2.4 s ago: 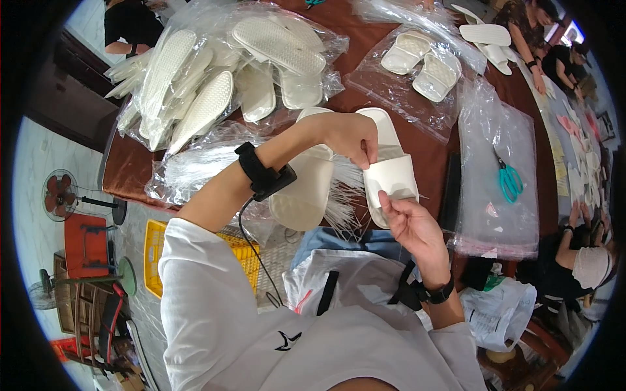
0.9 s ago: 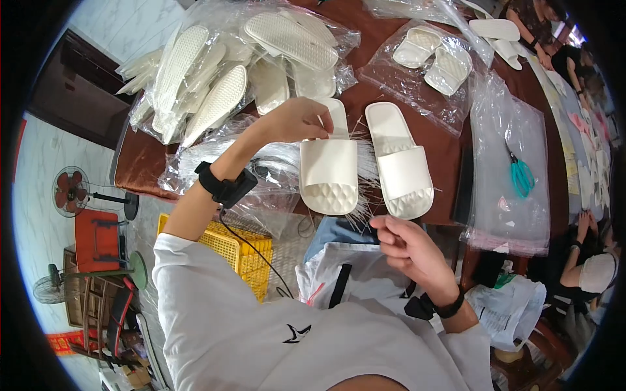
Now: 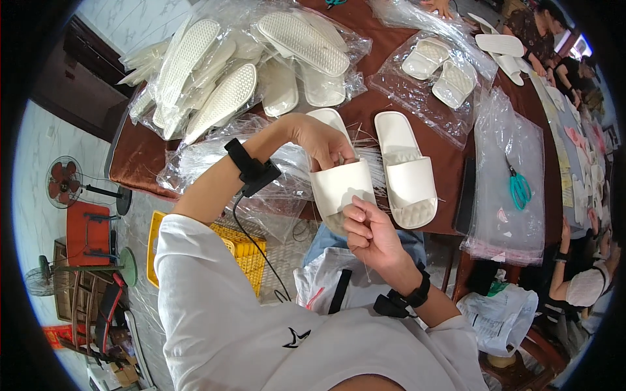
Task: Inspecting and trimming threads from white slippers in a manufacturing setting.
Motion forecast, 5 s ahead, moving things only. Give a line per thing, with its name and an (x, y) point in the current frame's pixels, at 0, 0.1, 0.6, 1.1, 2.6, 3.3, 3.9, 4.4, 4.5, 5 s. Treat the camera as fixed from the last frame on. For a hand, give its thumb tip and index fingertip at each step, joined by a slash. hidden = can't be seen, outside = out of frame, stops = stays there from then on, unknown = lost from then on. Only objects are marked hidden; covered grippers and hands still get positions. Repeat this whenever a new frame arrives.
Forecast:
thin clear plastic tie: (352, 198) (350, 198) (355, 192) (351, 202) (387, 247) (382, 240) (383, 233) stops
left hand: (335, 182)/(346, 182) (336, 185)/(347, 183) (343, 177)/(345, 175) (340, 182)/(357, 174) (367, 253)/(379, 246) (368, 242)/(381, 232) (369, 236)/(377, 229) (372, 236)/(381, 230) (372, 236)/(379, 229) (374, 234)/(373, 231)
right hand: (356, 198)/(361, 213) (354, 197)/(360, 213) (355, 192)/(355, 206) (355, 201)/(354, 219) (406, 195)/(406, 203) (388, 229)/(378, 234) (401, 227)/(388, 237) (394, 228)/(383, 235) stops

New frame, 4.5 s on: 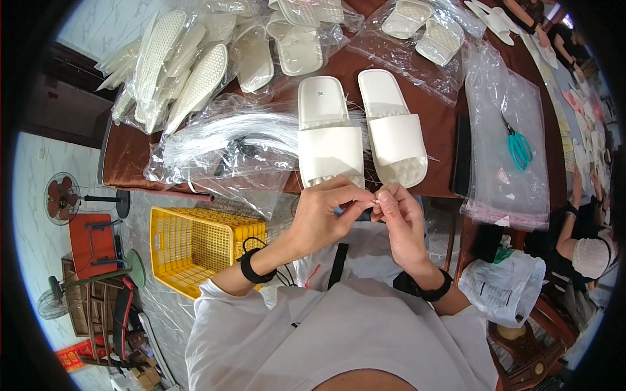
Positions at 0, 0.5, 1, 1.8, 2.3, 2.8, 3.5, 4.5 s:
white slipper: (392, 128) (392, 128) (392, 128) (392, 128) (392, 128) (390, 125) (403, 145) (568, 144)
white slipper: (329, 137) (329, 137) (329, 137) (329, 137) (329, 137) (334, 138) (339, 130) (551, 111)
thin clear plastic tie: (376, 201) (373, 198) (374, 193) (376, 188) (376, 183) hidden hidden hidden
left hand: (361, 204)/(369, 196) (364, 201)/(362, 198) (365, 197)/(366, 193) (367, 198)/(365, 190) (367, 196)/(369, 181) (325, 147)/(317, 127) (327, 139)/(322, 127) (340, 145)/(341, 138)
right hand: (383, 192)/(373, 200) (382, 190)/(373, 196) (383, 186)/(372, 192) (389, 184)/(373, 190) (393, 190)/(382, 201) (379, 134)/(385, 110) (352, 149)/(363, 127) (561, 121)/(563, 119)

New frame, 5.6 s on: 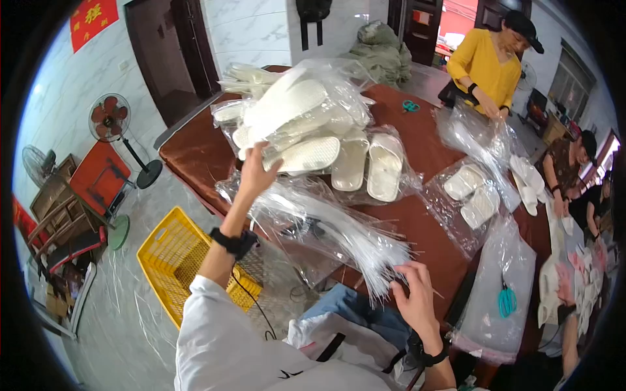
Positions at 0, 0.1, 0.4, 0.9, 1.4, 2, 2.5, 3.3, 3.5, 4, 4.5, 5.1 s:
large bundle of bagged white slippers: (298, 109) (294, 110) (300, 109) (313, 108) (364, 139) (356, 156) (363, 157) stops
clear plastic bag: (374, 168) (374, 168) (374, 168) (374, 168) (374, 168) (374, 168) (430, 186) (475, 170) (489, 168) (523, 243) (498, 297) (498, 294)
white slipper: (384, 168) (384, 168) (384, 168) (384, 168) (384, 168) (384, 168) (432, 200) (451, 195) (456, 198) (420, 213) stops
white slipper: (349, 162) (349, 162) (349, 162) (349, 162) (349, 162) (349, 162) (422, 171) (441, 175) (446, 178) (431, 186) stops
left hand: (283, 163)/(267, 143) (261, 141)/(233, 128) (255, 123)/(237, 140) (270, 119)/(252, 118) (331, 153)/(321, 150) (330, 159)/(316, 147) (412, 149)/(414, 145) (495, 104)/(485, 93) (499, 78)/(496, 74) (554, 123)/(550, 119) (510, 217)/(503, 195) (472, 304)/(485, 276)
right hand: (398, 284)/(403, 269) (392, 278)/(396, 262) (400, 273)/(408, 259) (391, 276)/(400, 263) (390, 274)/(398, 262) (416, 261)/(425, 253) (413, 245)/(433, 234) (473, 220)/(479, 217) (520, 221)/(519, 220) (584, 269)/(576, 272) (548, 273)/(543, 280) (538, 283)/(531, 283)

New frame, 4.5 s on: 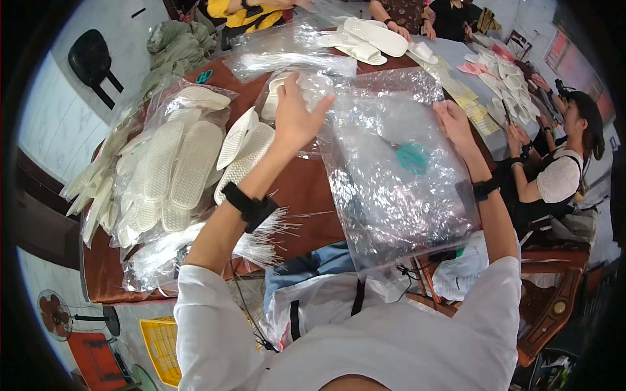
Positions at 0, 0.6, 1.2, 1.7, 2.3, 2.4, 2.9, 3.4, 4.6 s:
white slipper: (245, 162) (245, 162) (245, 162) (245, 162) (245, 162) (252, 170) (255, 164) (275, 168) (256, 201)
white slipper: (237, 139) (237, 139) (237, 139) (237, 139) (237, 139) (237, 139) (235, 133) (239, 138) (301, 195)
teal scissors: (408, 157) (408, 157) (412, 158) (475, 133) (411, 165) stops
left hand: (327, 95)/(305, 82) (378, 191)/(369, 157) (377, 191)/(378, 161) (379, 191)/(380, 162) (314, 180)/(312, 141) (265, 177)/(259, 136) (239, 146)/(245, 152) (243, 149)/(249, 149) (312, 236)/(325, 224)
right hand: (436, 103)/(437, 113) (438, 118)/(431, 123) (425, 169)/(426, 151) (481, 148)/(488, 143) (427, 171)/(428, 161) (423, 171)/(423, 160) (278, 198)/(279, 183) (283, 171)/(281, 171) (271, 245)/(250, 213)

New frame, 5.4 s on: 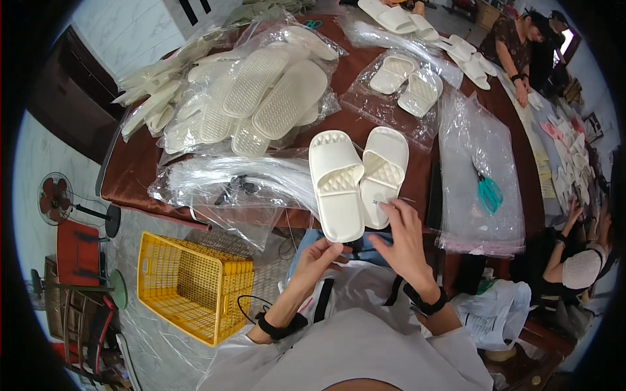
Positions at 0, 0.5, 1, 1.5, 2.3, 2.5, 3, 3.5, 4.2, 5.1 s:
white slipper: (337, 186) (325, 188) (328, 191) (326, 192) (310, 148) (301, 182) (300, 200) (303, 197) (304, 198) (320, 206)
white slipper: (382, 176) (387, 188) (390, 192) (388, 193) (400, 178) (401, 184) (386, 195) (383, 190) (381, 184) (382, 184)
left hand: (338, 244)/(345, 242) (303, 232)/(311, 229) (320, 253)/(290, 207) (297, 228)/(303, 211) (286, 191)/(310, 189) (324, 239)/(349, 236) (315, 243)/(347, 248) (304, 232)/(295, 241) (305, 208)/(292, 178) (317, 219)/(298, 175)
right hand: (378, 232)/(384, 205) (387, 247)/(383, 228) (390, 248)/(404, 225) (392, 241)/(404, 225) (405, 235)/(411, 218) (409, 236)/(413, 219) (408, 236)/(408, 221) (399, 238)/(412, 212) (373, 191)/(381, 191) (386, 216)/(395, 209)

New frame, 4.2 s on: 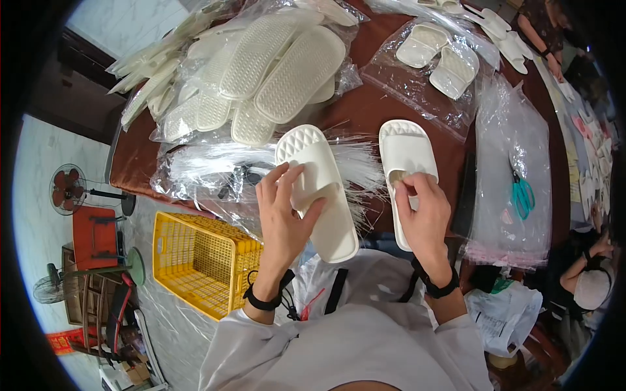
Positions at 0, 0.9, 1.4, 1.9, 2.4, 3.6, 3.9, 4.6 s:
white slipper: (317, 193) (336, 201) (344, 189) (369, 181) (481, 189) (554, 166) (543, 163) (550, 165)
white slipper: (410, 183) (410, 180) (413, 178) (432, 171) (512, 125) (571, 167) (560, 170) (566, 178)
left hand: (319, 201)/(303, 168) (333, 212)/(310, 163) (341, 185)/(323, 145) (369, 174)/(358, 134) (384, 190)/(388, 165) (384, 211)/(395, 190) (350, 196)/(356, 175) (362, 212)/(371, 191)
right hand: (398, 185)/(408, 186) (411, 215)/(422, 208) (372, 199)/(397, 166) (391, 174)/(403, 167) (512, 183)/(499, 174) (569, 164)/(565, 165) (558, 160)/(561, 156) (452, 137)/(452, 122)

